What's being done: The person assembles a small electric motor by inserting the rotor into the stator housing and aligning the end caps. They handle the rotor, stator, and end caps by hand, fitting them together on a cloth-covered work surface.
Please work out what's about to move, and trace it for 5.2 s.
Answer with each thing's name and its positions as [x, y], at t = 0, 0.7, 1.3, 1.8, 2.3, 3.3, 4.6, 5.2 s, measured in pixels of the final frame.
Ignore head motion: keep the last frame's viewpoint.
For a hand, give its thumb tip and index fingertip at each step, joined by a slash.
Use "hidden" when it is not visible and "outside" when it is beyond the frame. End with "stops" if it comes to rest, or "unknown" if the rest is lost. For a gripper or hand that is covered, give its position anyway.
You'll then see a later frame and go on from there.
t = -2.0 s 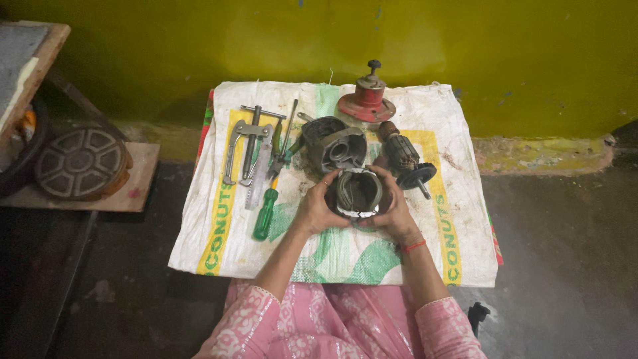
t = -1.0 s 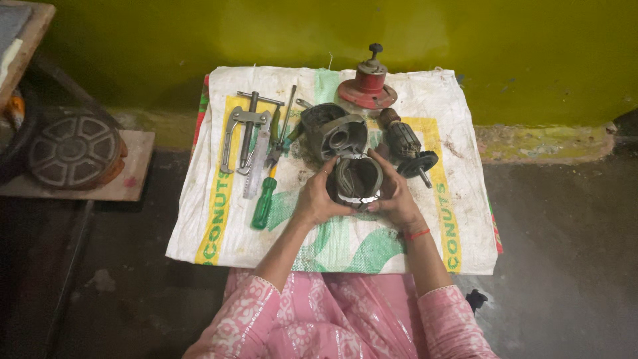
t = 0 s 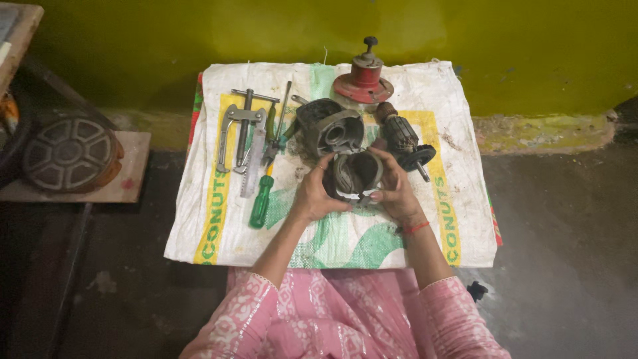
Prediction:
right hand: [368, 202]/[369, 150] [363, 202]/[368, 150] [359, 201]/[364, 151] [354, 193]/[355, 186] [354, 195]/[351, 191] [355, 193]/[354, 184] [358, 210]/[362, 150] [360, 214]/[360, 153]

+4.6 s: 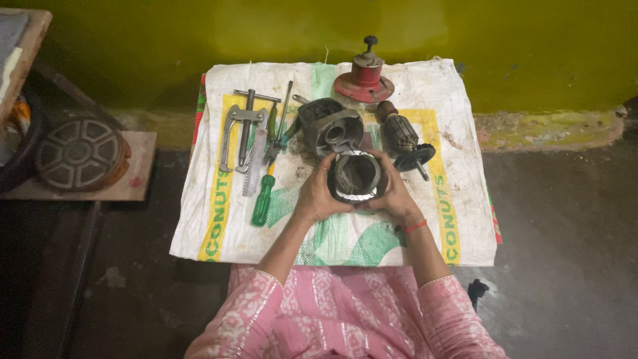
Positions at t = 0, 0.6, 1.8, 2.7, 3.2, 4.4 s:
left hand: [352, 209]/[333, 152] [351, 211]/[332, 154] [379, 205]/[334, 165] [378, 210]/[337, 171] [376, 201]/[336, 176] [356, 203]/[347, 176]
right hand: [360, 211]/[364, 151] [362, 214]/[362, 154] [357, 205]/[374, 146] [389, 199]/[368, 155] [382, 192]/[369, 155] [367, 196]/[382, 159]

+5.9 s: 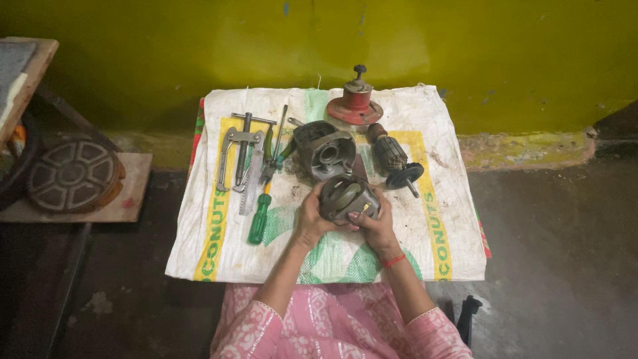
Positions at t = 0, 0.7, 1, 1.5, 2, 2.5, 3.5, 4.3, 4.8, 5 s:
left hand: [354, 230]/[338, 181] [314, 193]/[326, 179] [300, 194]/[321, 184] [302, 195]/[323, 182] [362, 200]/[353, 166] [361, 214]/[363, 182] [367, 182]/[361, 177] [370, 170]/[371, 150] [394, 171]/[382, 146] [335, 118]/[332, 111]

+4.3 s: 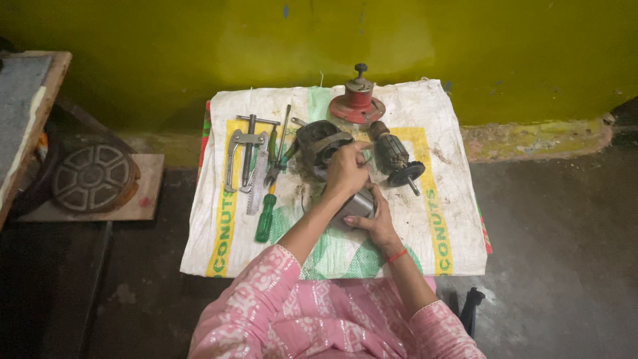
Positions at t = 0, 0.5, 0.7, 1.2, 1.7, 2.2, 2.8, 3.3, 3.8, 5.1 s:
steel stator with dark coil windings: [350, 206] [348, 205] [348, 205] [362, 200] [368, 199] [369, 199] [365, 197] [365, 197] [363, 193] [371, 178]
dark grey motor housing: [326, 149] [326, 149] [326, 149] [323, 152] [329, 153] [328, 159] [326, 168] [333, 164] stops
left hand: [368, 167]/[368, 147] [390, 169]/[378, 144] [329, 119]/[326, 112] [292, 144]/[302, 154] [318, 132]/[317, 138] [304, 146]/[313, 140] [292, 169]/[317, 154] [318, 169]/[319, 151] [318, 163]/[321, 155] [313, 160]/[324, 156]
right hand: [345, 221]/[356, 187] [345, 223]/[355, 189] [347, 223]/[356, 189] [375, 209]/[368, 183] [381, 207]/[373, 182] [385, 206]/[374, 183] [379, 208]/[373, 181] [376, 207]/[374, 181] [359, 204]/[379, 177] [373, 178]/[386, 172]

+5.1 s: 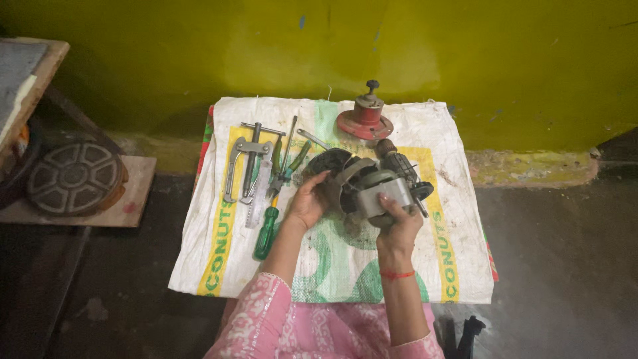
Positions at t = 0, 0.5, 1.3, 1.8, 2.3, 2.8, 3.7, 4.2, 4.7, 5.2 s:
steel stator with dark coil windings: [382, 197] [372, 204] [370, 213] [372, 210] [372, 193] [366, 203] stops
dark grey motor housing: [341, 177] [342, 176] [344, 175] [345, 176] [335, 165] stops
left hand: [322, 175]/[333, 171] [322, 177]/[330, 169] [323, 182]/[328, 175] [323, 180]/[328, 171] [320, 177]/[316, 160] [305, 179]/[314, 167] [305, 177]/[310, 169] [305, 177]/[313, 166] [305, 179]/[314, 166] [308, 179]/[313, 175]
right hand: [385, 198]/[397, 192] [374, 201]/[387, 197] [377, 208]/[372, 205] [379, 206]/[383, 204] [377, 192]/[382, 179] [369, 214]/[380, 187] [367, 215]/[376, 188] [368, 215]/[376, 189] [367, 210]/[381, 188] [357, 213]/[380, 189]

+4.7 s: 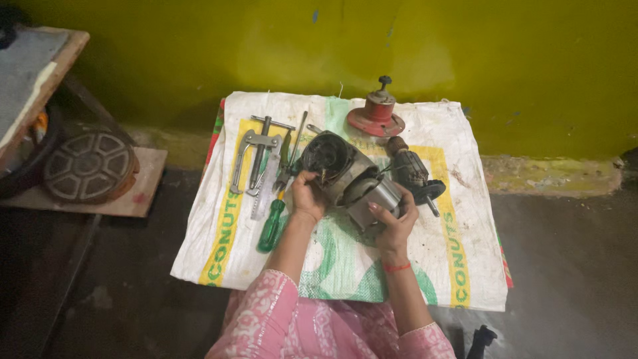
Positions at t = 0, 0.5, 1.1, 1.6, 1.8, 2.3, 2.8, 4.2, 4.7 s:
steel stator with dark coil windings: [373, 200] [372, 199] [373, 196] [373, 196] [372, 196] [369, 197] [369, 197] [366, 186] [367, 186]
left hand: [313, 175]/[323, 163] [316, 176]/[321, 172] [324, 181]/[320, 167] [320, 196]/[308, 176] [330, 199]/[319, 185] [332, 200]/[322, 181] [324, 165]/[303, 152] [333, 167]/[314, 154] [344, 171]/[311, 148]
right hand: [375, 208]/[390, 186] [364, 210]/[388, 186] [373, 201]/[391, 183] [372, 202]/[390, 183] [368, 201]/[390, 183] [357, 203]/[388, 184] [355, 206]/[388, 185] [346, 194]/[386, 173] [346, 194]/[387, 173]

